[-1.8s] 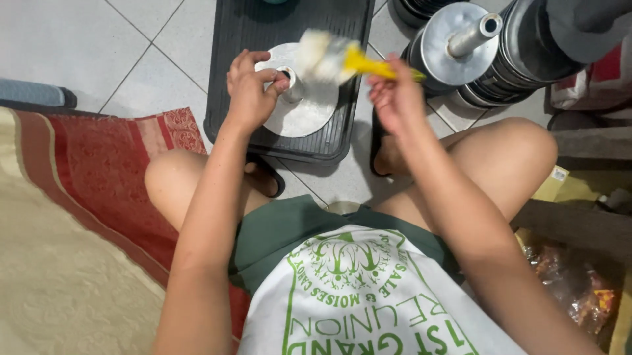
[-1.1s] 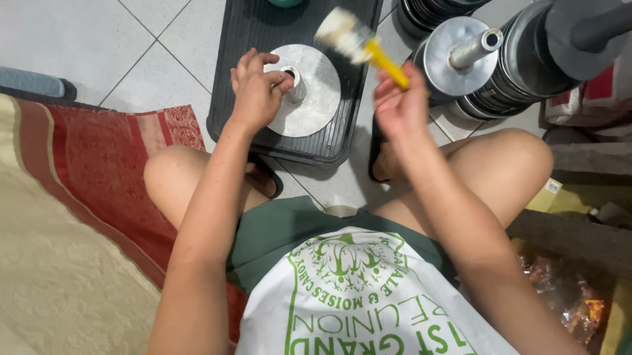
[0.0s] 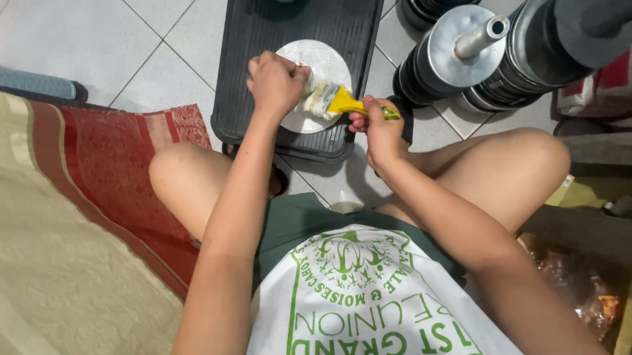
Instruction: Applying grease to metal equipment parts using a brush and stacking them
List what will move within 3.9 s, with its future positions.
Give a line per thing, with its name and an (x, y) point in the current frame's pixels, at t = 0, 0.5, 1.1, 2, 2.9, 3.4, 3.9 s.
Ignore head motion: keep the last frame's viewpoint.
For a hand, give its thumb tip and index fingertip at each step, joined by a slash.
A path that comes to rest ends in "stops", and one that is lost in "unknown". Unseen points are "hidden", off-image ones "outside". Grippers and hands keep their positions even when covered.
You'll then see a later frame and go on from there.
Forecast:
yellow-handled paintbrush: (344, 103) (419, 34) (398, 53) (350, 113) (353, 57) (373, 27) (342, 113)
left hand: (306, 68)/(297, 75) (291, 89)/(289, 86) (298, 89)/(307, 85) (312, 87)/(312, 83) (312, 90)/(314, 88) (311, 87)/(308, 84) (315, 66)/(300, 60)
right hand: (369, 98)/(364, 101) (453, 51)/(442, 54) (433, 51)/(425, 52) (362, 105)/(362, 103) (358, 67)/(357, 64) (378, 32)/(378, 28) (353, 106)/(353, 103)

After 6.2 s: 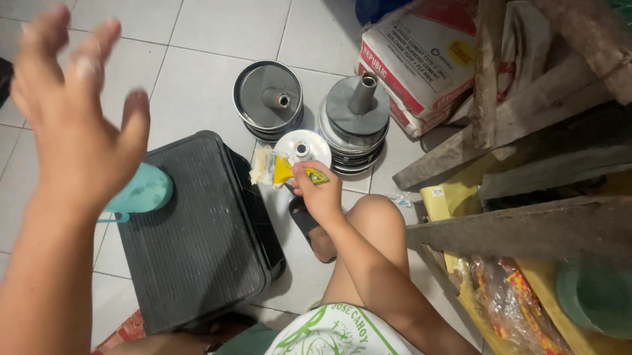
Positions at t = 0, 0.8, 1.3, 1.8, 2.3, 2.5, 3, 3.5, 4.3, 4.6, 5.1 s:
yellow-handled paintbrush: (283, 171) (290, 165) (325, 143) (367, 131) (366, 131) (364, 132) (246, 205) (196, 245) (213, 268) (206, 245) (180, 237)
small metal disc with center tube: (302, 155) (302, 155) (302, 155) (302, 155) (308, 154) (293, 154) (194, 256) (197, 257) (204, 258) stops
left hand: (136, 101)/(110, 29) (97, 136)/(58, 78) (114, 166)/(62, 139) (299, 174)/(286, 156) (309, 153)/(307, 144) (274, 166)/(268, 160) (180, 265)/(177, 261) (180, 267)/(176, 268) (191, 263)/(187, 267) stops
right hand: (297, 169)/(294, 168) (307, 167)/(305, 165) (351, 153)/(348, 149) (399, 151)/(394, 145) (396, 152)/(392, 145) (395, 156)/(390, 146) (265, 196)/(266, 194) (201, 244)/(200, 237) (223, 281)/(222, 276) (208, 248)/(210, 242) (187, 245)/(188, 240)

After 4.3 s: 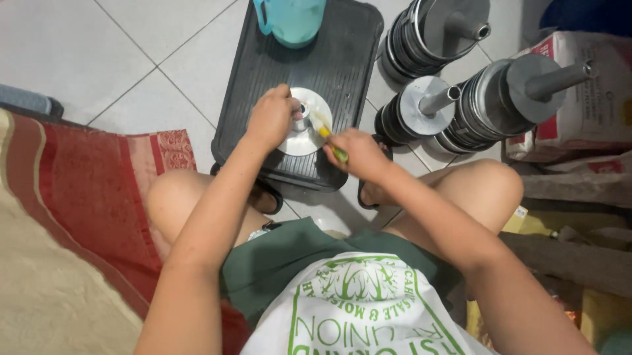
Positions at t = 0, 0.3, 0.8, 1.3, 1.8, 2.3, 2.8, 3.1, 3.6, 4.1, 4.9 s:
yellow-handled paintbrush: (324, 132) (338, 106) (326, 81) (322, 140) (327, 126) (329, 90) (368, 79) (353, 99) (343, 122) (357, 90) (360, 84)
small metal disc with center tube: (300, 121) (301, 116) (303, 116) (306, 117) (306, 118) (310, 114) (305, 116) (313, 110) (313, 113) (312, 115) (316, 103)
left hand: (304, 114)/(296, 115) (306, 115)/(298, 117) (309, 115)/(302, 118) (310, 115)/(302, 114) (309, 116)/(303, 111) (311, 114)/(305, 112) (316, 99)/(304, 101) (308, 107)/(305, 104) (314, 110)/(307, 113) (314, 109)/(306, 106) (313, 97)/(311, 95)
right hand: (325, 149)/(326, 145) (339, 110)/(341, 107) (327, 94)/(329, 90) (322, 147)/(325, 145) (327, 132)/(328, 129) (332, 85)/(332, 81) (375, 81)/(373, 77) (361, 102)/(358, 97) (348, 121)/(347, 118) (354, 100)/(355, 97) (385, 85)/(377, 84)

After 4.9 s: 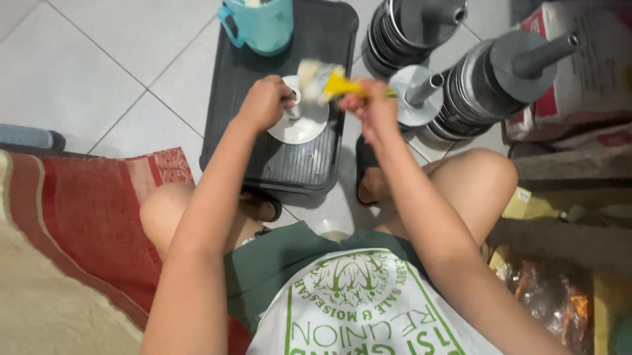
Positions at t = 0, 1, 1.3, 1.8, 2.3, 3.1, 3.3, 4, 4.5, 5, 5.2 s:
yellow-handled paintbrush: (338, 85) (370, 90) (349, 117) (340, 104) (340, 131) (372, 102) (371, 112) (336, 112) (341, 120) (377, 90) (366, 96)
small metal disc with center tube: (295, 109) (292, 109) (297, 111) (298, 110) (303, 125) (301, 125) (298, 122) (292, 122) (293, 121) (292, 124) (292, 127)
left hand: (294, 103)/(292, 101) (288, 90)/(285, 90) (293, 94)/(292, 93) (293, 102)/(291, 98) (308, 110)/(300, 116) (298, 109)/(297, 116) (293, 116)/(290, 111) (293, 109)/(288, 113) (295, 105)/(287, 116) (299, 106)/(286, 111) (283, 120)/(280, 118)
right hand: (363, 83)/(355, 83) (393, 95)/(390, 94) (368, 120)/(366, 114) (365, 105)/(357, 107) (357, 133)/(356, 128) (397, 108)/(388, 111) (397, 115)/(388, 116) (360, 112)/(353, 114) (363, 126)/(357, 130) (400, 101)/(394, 100) (381, 97)/(382, 90)

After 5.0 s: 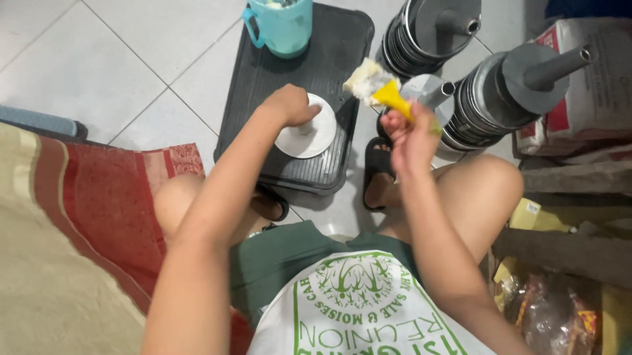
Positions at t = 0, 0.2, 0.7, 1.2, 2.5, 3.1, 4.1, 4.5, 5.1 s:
yellow-handled paintbrush: (389, 95) (378, 99) (345, 97) (376, 89) (316, 100) (317, 102) (333, 104) (424, 129) (412, 112)
small metal disc with center tube: (304, 125) (304, 127) (307, 125) (289, 135) (289, 137) (290, 136) (291, 136) (339, 77) hidden
left hand: (312, 107)/(299, 113) (296, 121)/(293, 118) (302, 124)/(296, 121) (285, 120)/(276, 117) (294, 135)/(290, 132) (294, 133)/(289, 130) (293, 133)/(287, 129) (362, 34)/(355, 26) outside
right hand: (411, 105)/(405, 105) (393, 101)/(393, 94) (351, 99)/(349, 92) (388, 83)/(386, 83) (316, 108)/(316, 104) (312, 106)/(315, 103) (333, 112)/(334, 108) (436, 127)/(435, 127) (416, 112)/(415, 110)

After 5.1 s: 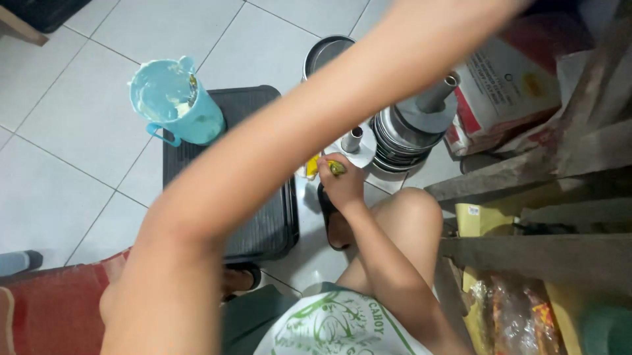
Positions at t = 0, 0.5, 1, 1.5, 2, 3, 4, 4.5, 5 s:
yellow-handled paintbrush: (318, 165) (366, 142) (418, 122) (436, 114) (320, 139) (254, 213) (186, 102) (180, 122) (252, 75)
small metal disc with center tube: (351, 144) (351, 144) (348, 145) (349, 128) (209, 193) (223, 202) stops
turquoise plastic grease pitcher: (176, 103) (176, 103) (176, 103) (176, 103) (176, 103) (176, 103) (175, 115) (194, 108) (193, 115)
left hand: (434, 29)/(468, 29) (261, 141)/(270, 134) (361, 131)/(360, 133) (344, 116)/(340, 123) (206, 186)/(206, 191) (229, 195)/(212, 183) (200, 145)/(185, 156) (216, 146)/(198, 154) (206, 144)/(181, 143)
right hand: (321, 164)/(320, 162) (394, 145)/(376, 153) (449, 137)/(438, 135) (467, 139)/(455, 130) (350, 142)/(348, 141) (257, 217)/(253, 211) (202, 99)/(206, 92) (174, 111)/(185, 121) (265, 54)/(270, 62)

